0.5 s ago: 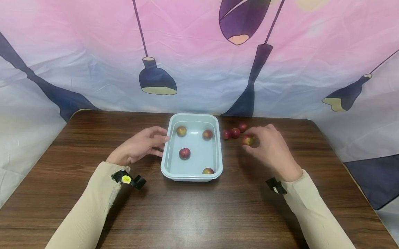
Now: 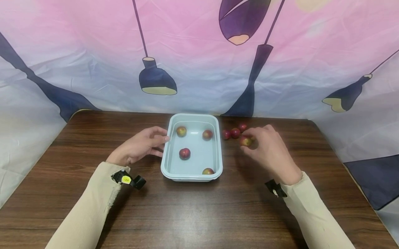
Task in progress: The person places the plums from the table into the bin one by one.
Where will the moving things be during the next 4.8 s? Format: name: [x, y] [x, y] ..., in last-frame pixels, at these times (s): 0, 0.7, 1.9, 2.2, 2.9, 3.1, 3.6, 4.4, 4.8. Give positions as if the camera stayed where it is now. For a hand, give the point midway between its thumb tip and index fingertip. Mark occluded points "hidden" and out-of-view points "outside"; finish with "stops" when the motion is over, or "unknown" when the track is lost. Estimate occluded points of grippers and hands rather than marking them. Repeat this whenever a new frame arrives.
red-yellow plum: [246, 141] [241, 143] [236, 146] [233, 146] [229, 147] [227, 148] [222, 150] [216, 154] [198, 141]
right hand: [238, 144] [234, 144] [227, 149] [225, 150] [220, 149] [219, 150] [215, 152] [209, 157] [209, 156]

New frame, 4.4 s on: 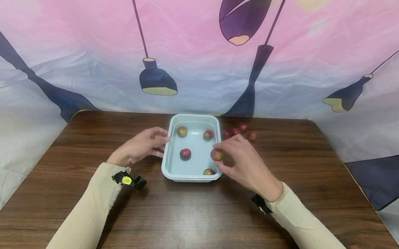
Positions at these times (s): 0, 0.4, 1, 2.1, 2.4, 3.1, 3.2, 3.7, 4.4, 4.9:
red-yellow plum: [217, 155] [199, 141] stops
right hand: [209, 157] [209, 156] [215, 150] [223, 141] [226, 139] [231, 136] [232, 136] [235, 134] [239, 134] [241, 133]

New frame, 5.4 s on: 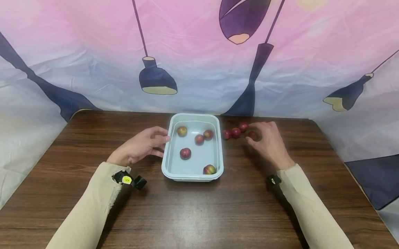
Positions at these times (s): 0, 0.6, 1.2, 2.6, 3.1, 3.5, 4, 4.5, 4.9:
orange-red plum: [252, 136] [252, 136] [252, 137] [251, 136] [249, 135] [248, 135] [246, 135] stops

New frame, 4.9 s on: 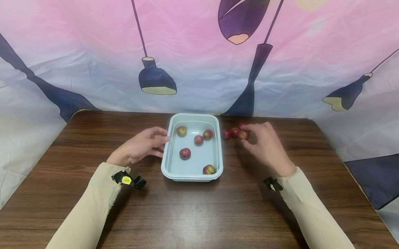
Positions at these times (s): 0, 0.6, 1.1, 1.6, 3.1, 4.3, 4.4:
orange-red plum: [243, 135] [241, 136] [239, 136] [237, 138] [229, 142] [222, 146] [222, 146]
right hand: [237, 135] [235, 135] [233, 138] [230, 139] [222, 143] [215, 147] [215, 147]

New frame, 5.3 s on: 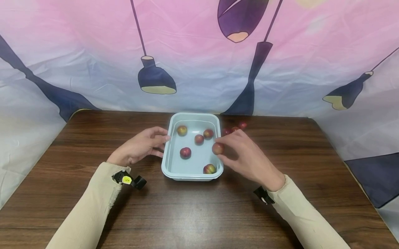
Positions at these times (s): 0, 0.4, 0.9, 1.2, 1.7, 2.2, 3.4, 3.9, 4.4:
orange-red plum: [218, 149] [182, 139] stops
right hand: [211, 151] [211, 150] [212, 147] [213, 145] [214, 139] [214, 130] [220, 122] [219, 126] [221, 130]

